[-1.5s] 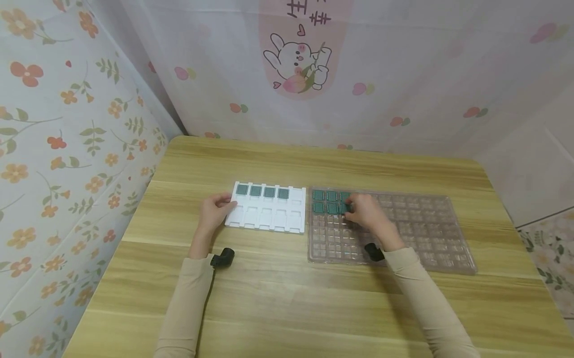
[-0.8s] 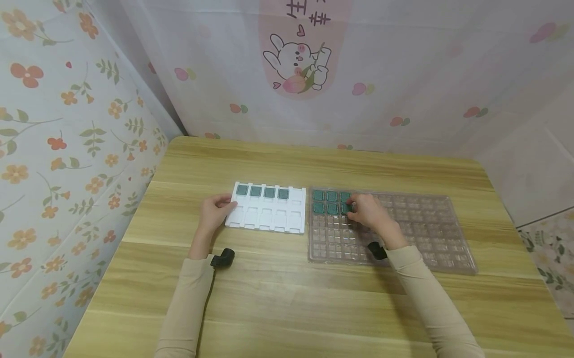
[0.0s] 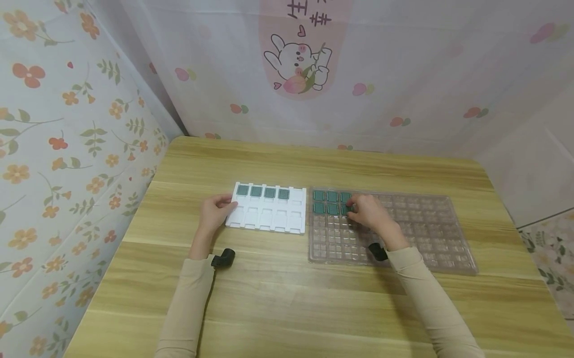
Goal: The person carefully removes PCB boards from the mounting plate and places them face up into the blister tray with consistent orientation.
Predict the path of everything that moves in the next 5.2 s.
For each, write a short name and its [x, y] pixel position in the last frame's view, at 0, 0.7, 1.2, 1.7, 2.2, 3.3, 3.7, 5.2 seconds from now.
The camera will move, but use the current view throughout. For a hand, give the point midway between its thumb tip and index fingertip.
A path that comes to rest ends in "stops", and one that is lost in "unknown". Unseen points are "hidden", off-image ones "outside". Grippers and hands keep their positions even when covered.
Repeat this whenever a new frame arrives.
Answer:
right hand: [351, 211] [345, 208] [333, 203] [319, 200] [308, 200] [288, 194] stops

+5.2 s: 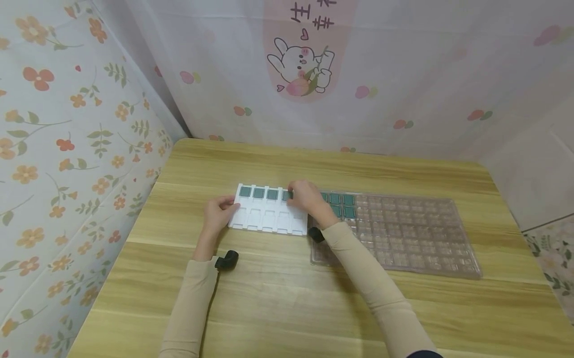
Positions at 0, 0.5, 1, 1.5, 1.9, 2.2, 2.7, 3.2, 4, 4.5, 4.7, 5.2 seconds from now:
green square PCB: [287, 196] [295, 198] [300, 199] [309, 203] [315, 207] [318, 210] [321, 216] [322, 221] stops
right hand: [291, 196] [299, 198] [305, 199] [313, 205] [319, 209] [322, 212] [325, 218] [325, 222] [325, 223] [326, 223] [326, 222] [323, 219]

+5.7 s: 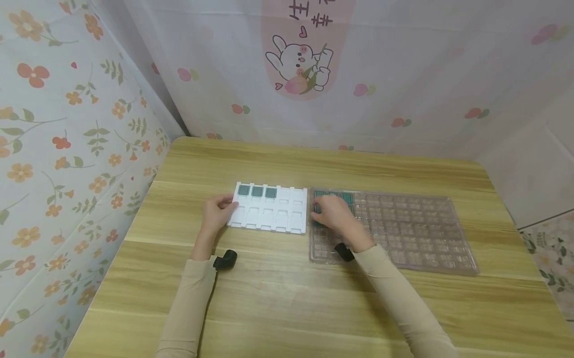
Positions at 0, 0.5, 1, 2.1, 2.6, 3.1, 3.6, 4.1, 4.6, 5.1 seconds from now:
right hand: [314, 211] [305, 205] [299, 203] [278, 195] [275, 194] [275, 192] [275, 192] [275, 192] [277, 194] [281, 196]

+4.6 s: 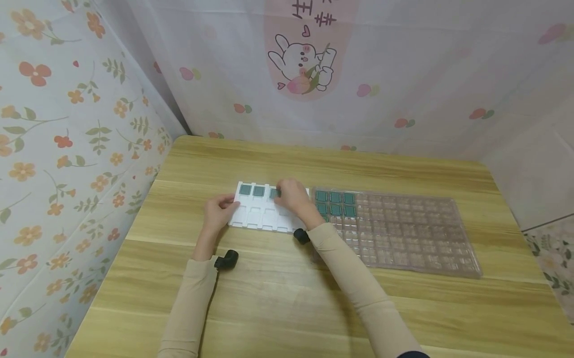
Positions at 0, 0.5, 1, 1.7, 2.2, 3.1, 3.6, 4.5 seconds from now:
green square PCB: [274, 193] [279, 195] [284, 200] [291, 204] [299, 207] [318, 214] [327, 218] [335, 220]
right hand: [279, 194] [282, 197] [288, 201] [295, 204] [304, 208] [323, 215] [332, 220] [340, 222]

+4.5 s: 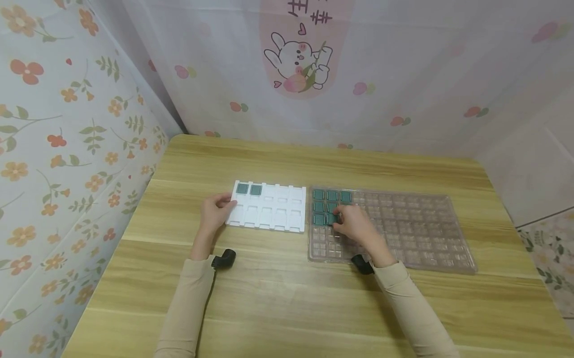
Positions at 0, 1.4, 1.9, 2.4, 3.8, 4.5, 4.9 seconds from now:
right hand: [337, 221] [337, 221] [337, 221] [336, 218] [315, 206] [297, 199] [285, 195]

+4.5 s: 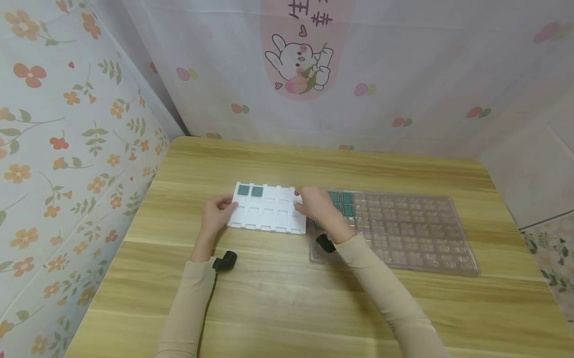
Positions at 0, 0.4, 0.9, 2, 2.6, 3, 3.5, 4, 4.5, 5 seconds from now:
right hand: [298, 200] [286, 196] [274, 193] [261, 190] [262, 193] [263, 194] [262, 194] [262, 195] [265, 194] [268, 195]

